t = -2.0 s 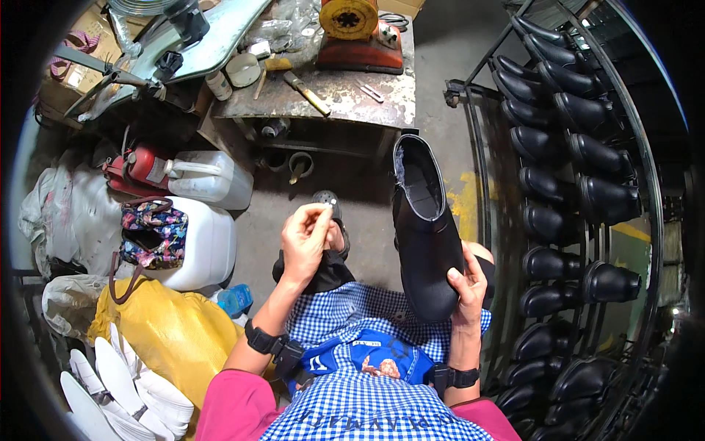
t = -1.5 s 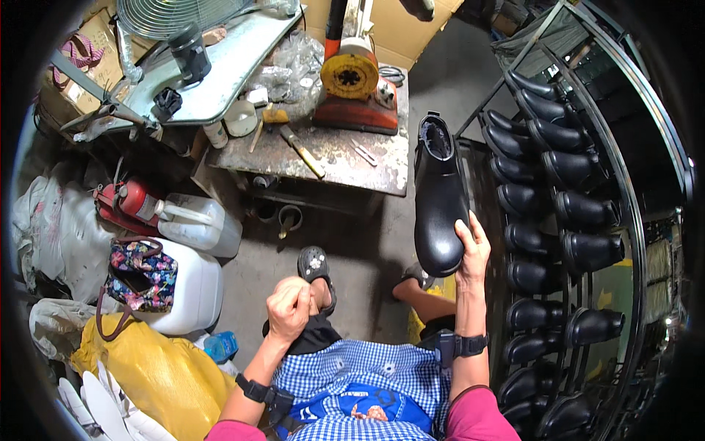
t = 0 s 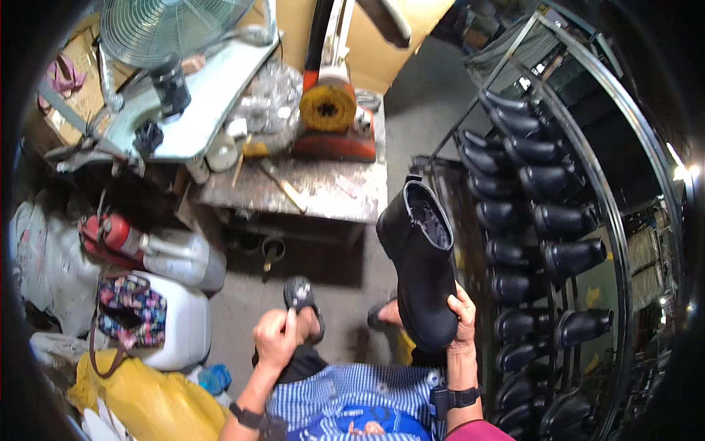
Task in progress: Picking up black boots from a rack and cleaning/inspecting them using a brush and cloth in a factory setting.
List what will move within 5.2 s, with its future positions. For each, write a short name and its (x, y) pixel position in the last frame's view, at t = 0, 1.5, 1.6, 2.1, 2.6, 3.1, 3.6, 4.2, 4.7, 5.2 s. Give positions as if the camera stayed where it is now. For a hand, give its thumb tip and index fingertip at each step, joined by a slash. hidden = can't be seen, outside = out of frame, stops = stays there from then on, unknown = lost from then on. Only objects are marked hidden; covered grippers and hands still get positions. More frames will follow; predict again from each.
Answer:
black ankle boot: (421, 265) (396, 411) (397, 413) (399, 415) (399, 416) (399, 416) (410, 413) (396, 400) (363, 344) (342, 341)
left hand: (291, 314)/(288, 324) (346, 387)/(344, 369) (341, 387)/(344, 372) (338, 386)/(340, 387) (343, 391)/(347, 381) (352, 390)/(345, 384) (352, 382)/(358, 372) (320, 363)/(330, 369) (328, 337)/(331, 318) (311, 319)/(339, 316)
right hand: (447, 299)/(442, 276) (442, 420)/(436, 394) (444, 419)/(434, 396) (447, 417)/(428, 400) (443, 412)/(424, 399) unknown

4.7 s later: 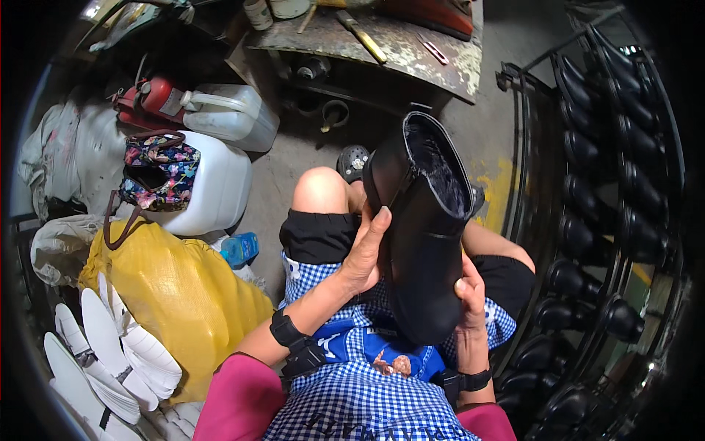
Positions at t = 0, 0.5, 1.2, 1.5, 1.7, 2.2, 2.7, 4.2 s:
black ankle boot: (421, 229) (395, 222) (399, 233) (396, 246) (393, 259) (403, 293) (398, 306) (438, 308)
pink thread snips: (432, 49) (432, 49) (471, 75) (518, 142) (504, 214) (495, 307) (501, 316) (518, 336)
left hand: (384, 207)/(390, 189) (364, 185)/(397, 192) (371, 194)/(390, 200) (384, 204)/(391, 207) (390, 220)/(384, 208) (415, 269)/(399, 239) (414, 282)/(404, 255) (450, 272)/(447, 259)
right hand: (458, 283)/(451, 246) (452, 94)/(465, 77) (480, 83)/(471, 74) (515, 170)/(497, 155) (503, 230)/(498, 209) (489, 310)/(503, 287) (500, 310)/(513, 305) (505, 334)/(513, 327)

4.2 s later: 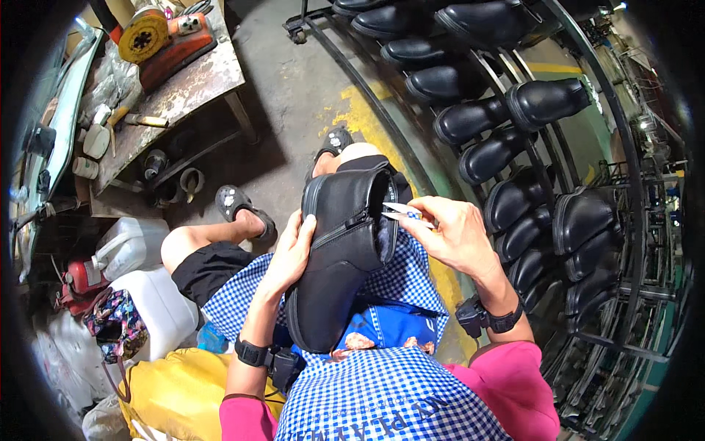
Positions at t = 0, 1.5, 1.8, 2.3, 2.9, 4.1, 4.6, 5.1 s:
pink thread snips: (408, 214) (395, 199) (389, 188) (390, 202) (392, 200) (387, 204) (383, 205) (386, 196)
right hand: (407, 223)/(415, 210) (403, 210)/(414, 198) (401, 195)/(395, 206) (401, 211)/(418, 207) (409, 195)/(396, 216) (399, 212)/(405, 203) (394, 208)/(408, 203) (399, 195)/(391, 203)

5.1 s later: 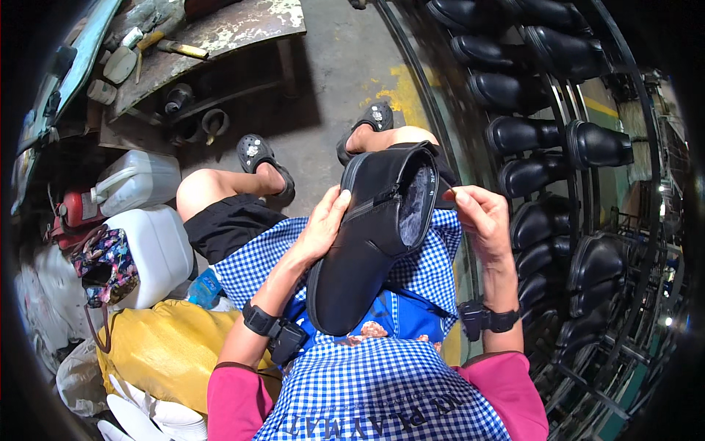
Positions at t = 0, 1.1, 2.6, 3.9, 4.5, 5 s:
pink thread snips: (452, 192) (454, 193) (439, 174) (429, 176) (442, 172) (425, 165)
right hand: (459, 194)/(445, 198) (461, 202)/(468, 195) (444, 180)/(451, 185) (445, 175)/(434, 188) (447, 179)/(458, 179) (431, 167)/(425, 174)

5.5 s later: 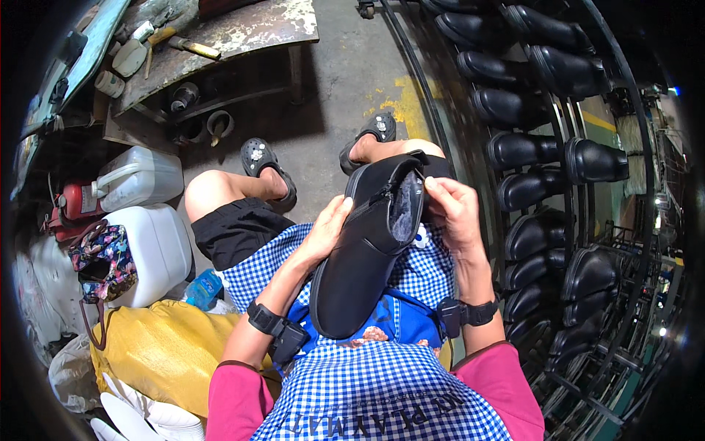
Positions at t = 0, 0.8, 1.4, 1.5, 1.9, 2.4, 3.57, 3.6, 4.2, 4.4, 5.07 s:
black ankle boot: (363, 243) (368, 243) (359, 242) (358, 240) (343, 222) (570, 237) (599, 223) stops
black ankle boot: (596, 161) (596, 161) (596, 161) (596, 161) (596, 161) (596, 161) (585, 166) (584, 163) (581, 198) (504, 204) (325, 210)
pink thread snips: (424, 179) (434, 175) (418, 168) (435, 162) (408, 224) hidden hidden hidden (627, 214) (601, 220) (399, 219)
left hand: (351, 200)/(361, 203) (350, 202)/(358, 205) (348, 206)/(359, 204) (342, 201)/(354, 200) (307, 180)/(309, 174) (431, 198)/(429, 190) (417, 226)/(423, 225) (415, 226)/(422, 226) (416, 209)/(420, 204) (428, 177)/(434, 188) (320, 198)/(335, 197)
right hand: (432, 181)/(425, 190) (438, 180)/(447, 181) (430, 165)/(412, 177) (437, 169)/(424, 176) (388, 225)/(397, 201) (605, 249)/(600, 272) (606, 162)/(612, 166) (604, 161)/(609, 164) (613, 195)/(612, 199) (572, 205)/(577, 202) (369, 236)/(375, 219)

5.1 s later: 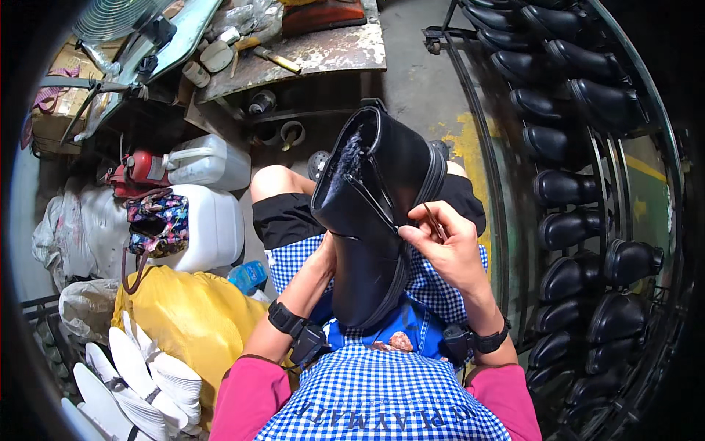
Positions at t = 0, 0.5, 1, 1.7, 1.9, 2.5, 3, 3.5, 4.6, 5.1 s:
black ankle boot: (374, 215) (374, 222) (390, 234) (374, 229) (373, 226) (317, 155) (330, 171) (325, 167) (340, 157) (324, 159)
pink thread snips: (434, 223) (412, 221) (454, 197) (415, 235) (411, 236) (391, 67) (325, 47) hidden (330, 46) (330, 46)
yellow-handled brush: (278, 60) (278, 60) (278, 60) (278, 60) (278, 60) (278, 60) (278, 60) (311, 45) (355, 129) (321, 136)
left hand: (371, 199)/(384, 203) (362, 211)/(378, 211) (377, 218)/(382, 217) (378, 224)/(397, 228) (379, 219)/(399, 224) (317, 147)/(334, 148) (326, 166)/(347, 161) (325, 157)/(341, 157) (346, 162)/(362, 163) (335, 166)/(349, 165)
right hand: (405, 233)/(414, 220) (396, 231)/(404, 246) (429, 210)/(429, 230) (383, 256)/(399, 233) (381, 255)/(399, 230) (392, 81)/(387, 67) (318, 60)/(329, 47) (371, 58)/(364, 55) (426, 125)/(417, 124) (380, 91)/(376, 94)

